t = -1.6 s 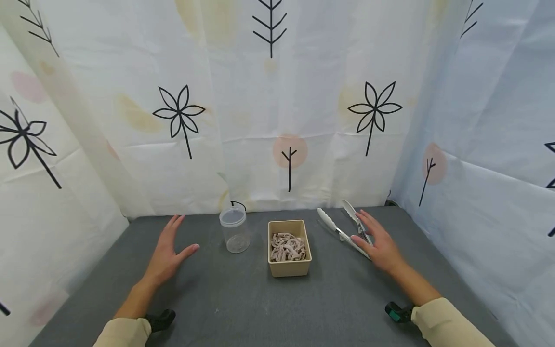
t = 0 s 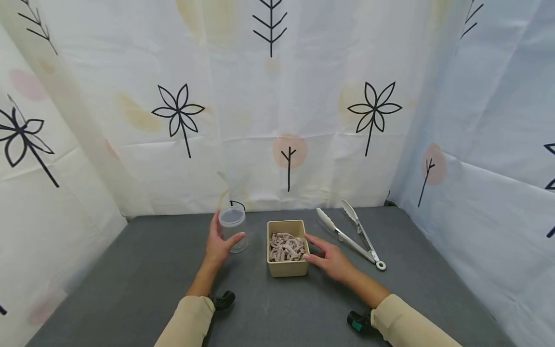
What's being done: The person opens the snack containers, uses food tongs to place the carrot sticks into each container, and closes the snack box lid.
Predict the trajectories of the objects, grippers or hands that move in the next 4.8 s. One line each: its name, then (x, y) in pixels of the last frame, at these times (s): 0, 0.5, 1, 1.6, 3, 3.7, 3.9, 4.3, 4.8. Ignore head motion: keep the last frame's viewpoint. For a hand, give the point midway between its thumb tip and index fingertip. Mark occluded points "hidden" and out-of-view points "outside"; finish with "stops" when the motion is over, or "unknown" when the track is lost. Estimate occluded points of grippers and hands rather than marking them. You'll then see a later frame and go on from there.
clear plastic jar: (234, 233) (234, 233) (241, 233) (249, 238) (251, 244) stops
round translucent lid: (232, 216) (232, 216) (238, 215) (246, 220) (250, 225) stops
left hand: (228, 223) (232, 223) (239, 223) (247, 227) (251, 234) stops
right hand: (304, 247) (304, 247) (304, 247) (303, 247) (288, 231) (247, 224) (242, 225) stops

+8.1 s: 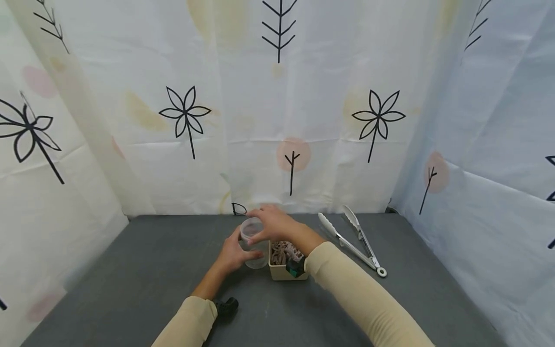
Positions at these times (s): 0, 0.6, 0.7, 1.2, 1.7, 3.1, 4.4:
round translucent lid: (252, 228) (253, 229) (252, 229) (253, 229) (259, 221) (324, 232) (327, 258)
right hand: (245, 230) (243, 229) (241, 228) (244, 231) (253, 224) (320, 235) (339, 249)

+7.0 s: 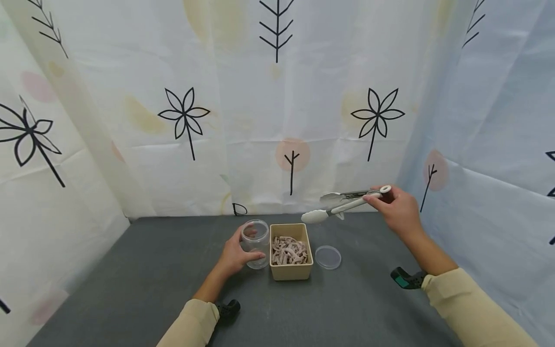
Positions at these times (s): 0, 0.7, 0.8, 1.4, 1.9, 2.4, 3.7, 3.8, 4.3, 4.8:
white and steel food tongs: (349, 202) (322, 218) (320, 220) (310, 229) (313, 227) (314, 227) (315, 224) (317, 221) (315, 201) (289, 202)
small bunch of pale snack sticks: hidden hidden hidden hidden hidden hidden (287, 241) (286, 239) (284, 215) (255, 216)
right hand: (368, 196) (341, 204) (335, 207) (310, 219) (309, 225) (311, 225) (311, 222) (313, 220) (311, 199) (286, 198)

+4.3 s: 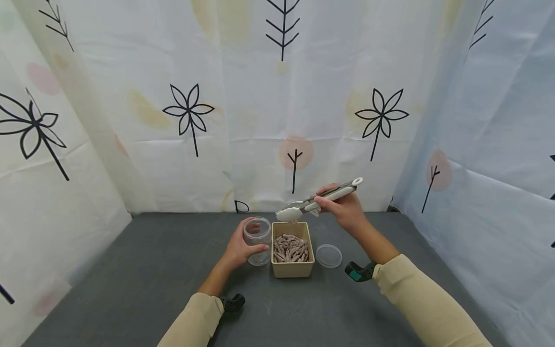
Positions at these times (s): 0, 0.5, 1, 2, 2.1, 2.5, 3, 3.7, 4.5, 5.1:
white and steel food tongs: (319, 200) (294, 199) (293, 201) (314, 225) (313, 229) (312, 231) (312, 231) (324, 213) (299, 199) (295, 203)
small bunch of pale snack sticks: (287, 213) (258, 214) (259, 258) stops
bunch of pale snack sticks: hidden hidden hidden hidden hidden hidden (285, 243) (287, 223) (259, 212) (257, 216)
right hand: (314, 197) (290, 196) (289, 198) (312, 221) (310, 225) (308, 229) (309, 228) (321, 210) (296, 195) (292, 199)

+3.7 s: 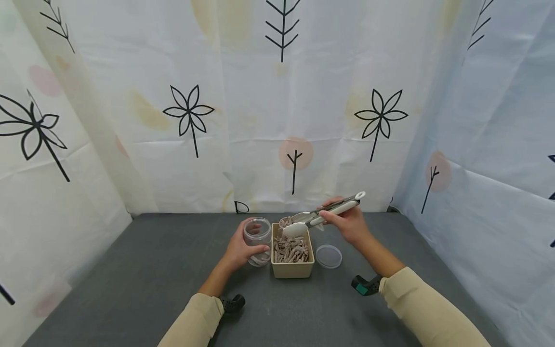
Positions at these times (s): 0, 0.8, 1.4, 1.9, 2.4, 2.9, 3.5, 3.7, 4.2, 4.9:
white and steel food tongs: (323, 213) (298, 200) (295, 203) (299, 201) (318, 205) (321, 217) (318, 226) (318, 225) (321, 223) (327, 209)
bunch of pale snack sticks: (287, 224) (259, 212) (257, 217) (261, 257) stops
bunch of pale snack sticks: hidden hidden hidden hidden hidden hidden hidden (294, 248) (293, 244) (293, 227)
right hand: (321, 211) (296, 195) (291, 200) (296, 198) (316, 202) (318, 213) (313, 224) (313, 224) (316, 221) (323, 208)

